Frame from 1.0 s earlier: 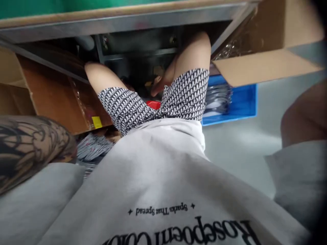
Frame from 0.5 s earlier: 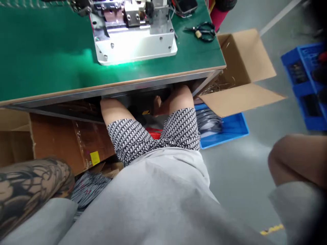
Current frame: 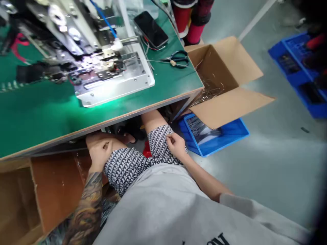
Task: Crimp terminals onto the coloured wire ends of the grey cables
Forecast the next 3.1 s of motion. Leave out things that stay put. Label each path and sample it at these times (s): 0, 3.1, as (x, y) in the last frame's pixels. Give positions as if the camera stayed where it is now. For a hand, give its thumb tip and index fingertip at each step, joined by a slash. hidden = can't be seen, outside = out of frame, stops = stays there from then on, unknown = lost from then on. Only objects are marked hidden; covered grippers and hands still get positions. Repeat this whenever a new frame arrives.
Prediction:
left hand: (108, 141)/(107, 143) (157, 104)/(155, 105)

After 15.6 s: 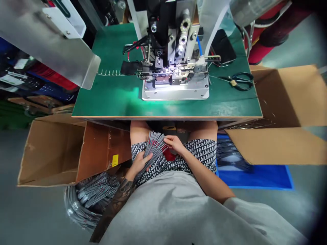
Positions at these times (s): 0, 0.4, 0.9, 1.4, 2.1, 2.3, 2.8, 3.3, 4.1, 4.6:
short grey cable sheath offcuts: hidden hidden (172, 126) hidden hidden hidden (210, 133) (188, 129) (179, 127) (175, 108)

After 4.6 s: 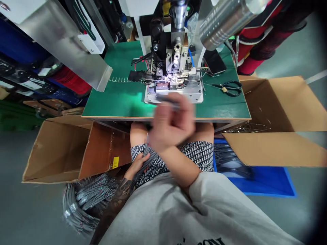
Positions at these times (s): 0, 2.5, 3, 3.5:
short grey cable sheath offcuts: (168, 101) hidden (166, 129) (69, 147)
right hand: (143, 108)/(141, 95) (152, 137)/(156, 141) (168, 124)/(170, 126) (117, 137)/(120, 134)

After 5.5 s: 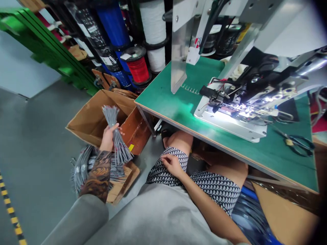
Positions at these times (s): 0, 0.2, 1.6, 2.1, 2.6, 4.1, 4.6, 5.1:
bundle of grey cables: (115, 135) (120, 143) hidden hidden (61, 25) (117, 67) stops

